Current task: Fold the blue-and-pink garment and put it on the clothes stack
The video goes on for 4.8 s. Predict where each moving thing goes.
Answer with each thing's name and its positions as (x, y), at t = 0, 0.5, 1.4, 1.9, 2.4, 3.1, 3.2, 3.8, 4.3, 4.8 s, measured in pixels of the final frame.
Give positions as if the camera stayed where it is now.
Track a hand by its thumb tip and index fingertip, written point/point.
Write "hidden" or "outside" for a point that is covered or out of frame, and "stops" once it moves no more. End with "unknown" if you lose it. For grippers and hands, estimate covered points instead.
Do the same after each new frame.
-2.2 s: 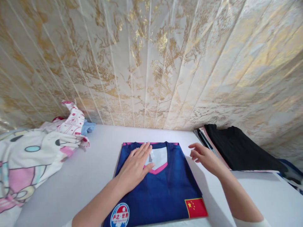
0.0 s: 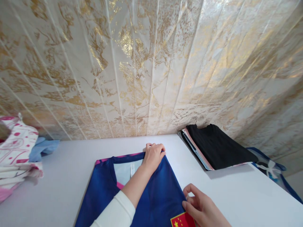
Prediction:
navy blue jersey with pink collar: (144, 199) (146, 195) (139, 199) (139, 199) (139, 199) (139, 199) (139, 199) (137, 204) (135, 213) (190, 218)
left hand: (165, 152)/(164, 153) (164, 149)/(164, 151) (164, 152)/(166, 150) (134, 175)/(131, 155) (120, 193)/(113, 170) (111, 208)/(106, 183) (100, 207)/(98, 184) (78, 224)/(81, 223) outside/(94, 194) outside/(158, 182)
right hand: (179, 202)/(184, 201) (170, 206)/(166, 190) (161, 218)/(162, 190) (152, 186)/(154, 164) (151, 182)/(152, 166) (149, 185)/(154, 165) (154, 180)/(158, 164) (168, 177)/(168, 176) (173, 184)/(168, 162) (207, 181)/(192, 164)

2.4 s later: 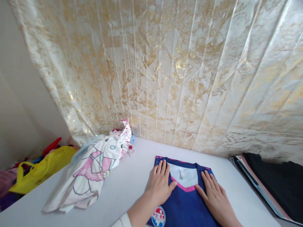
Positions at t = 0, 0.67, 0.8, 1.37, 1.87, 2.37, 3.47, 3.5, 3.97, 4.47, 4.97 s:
navy blue jersey with pink collar: (184, 199) (184, 199) (184, 199) (184, 200) (185, 204) outside outside outside outside outside outside
left hand: (176, 181)/(169, 164) (171, 187)/(165, 171) (165, 183)/(161, 169) (156, 184)/(156, 185) (163, 189)/(161, 173) (221, 215)/(212, 182) (297, 201)/(284, 183) (297, 204)/(285, 185) (295, 208)/(284, 188) outside outside
right hand: (197, 189)/(197, 177) (197, 189)/(201, 176) (203, 187)/(205, 176) (217, 192)/(217, 192) (223, 200)/(217, 178) (271, 212)/(249, 190) unknown

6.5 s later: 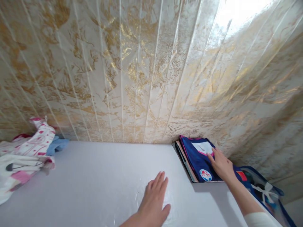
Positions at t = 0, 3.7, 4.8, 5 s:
light blue T-shirt: hidden outside (132, 186) (138, 197)
left hand: (166, 203)/(168, 178) outside outside/(139, 223) outside/(125, 213)
right hand: (206, 153)/(209, 148) (123, 205)/(122, 193) (129, 194)/(135, 201) (144, 181)/(146, 188)

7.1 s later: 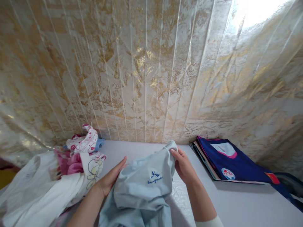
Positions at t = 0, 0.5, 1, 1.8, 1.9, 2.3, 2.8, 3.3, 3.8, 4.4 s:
light blue T-shirt: (140, 195) (158, 184) (147, 181) (146, 189) (146, 188) (144, 193) (143, 193) (147, 181) (152, 194) (150, 178)
left hand: (129, 158)/(137, 166) (112, 166)/(113, 156) (113, 148)/(123, 136) (105, 181)/(113, 176) (104, 177)/(112, 172) (104, 185)/(106, 175) unknown
right hand: (171, 150)/(168, 149) (222, 141)/(224, 141) (194, 140)/(194, 132) (182, 162)/(180, 159) (193, 159)/(191, 154) (194, 182)/(193, 177) (185, 177)/(184, 170) (191, 160)/(191, 161) (207, 198)/(201, 186) (204, 217)/(199, 210)

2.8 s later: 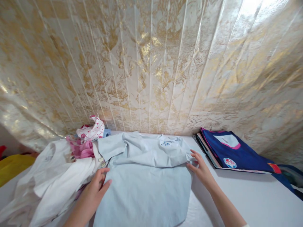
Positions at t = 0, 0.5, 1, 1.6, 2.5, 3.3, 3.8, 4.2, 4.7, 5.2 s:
light blue T-shirt: (148, 177) (152, 167) (157, 177) (154, 164) (154, 167) (153, 171) stops
right hand: (187, 164)/(187, 158) (194, 149)/(193, 150) (207, 181)/(202, 172) (203, 197)/(199, 192) (207, 194)/(206, 195) (247, 186)/(232, 186) (209, 176)/(210, 182) (200, 169)/(205, 176) (170, 176)/(165, 174) (170, 172)/(168, 175)

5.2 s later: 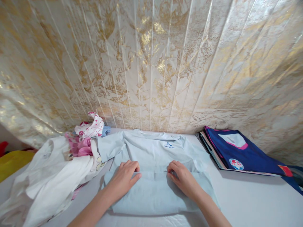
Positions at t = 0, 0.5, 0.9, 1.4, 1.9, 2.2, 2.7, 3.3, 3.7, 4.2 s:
light blue T-shirt: (154, 172) (156, 171) (156, 171) (156, 171) (155, 171) (154, 172) (154, 172) (154, 171) (154, 172) (158, 146)
left hand: (140, 174)/(138, 176) (142, 178)/(142, 179) (142, 176)/(140, 178) (139, 175)/(140, 173) (135, 182)/(133, 183) (123, 180)/(126, 176) (124, 178)/(124, 177) (126, 171)/(125, 175) (125, 179)/(123, 182) (120, 125)/(113, 129)
right hand: (171, 173)/(169, 176) (177, 179)/(174, 177) (179, 177)/(177, 177) (180, 176)/(176, 174) (178, 172)/(183, 181) (180, 178)/(180, 181) (183, 180)/(182, 183) (180, 178)/(183, 185) (185, 186)/(189, 188) unknown

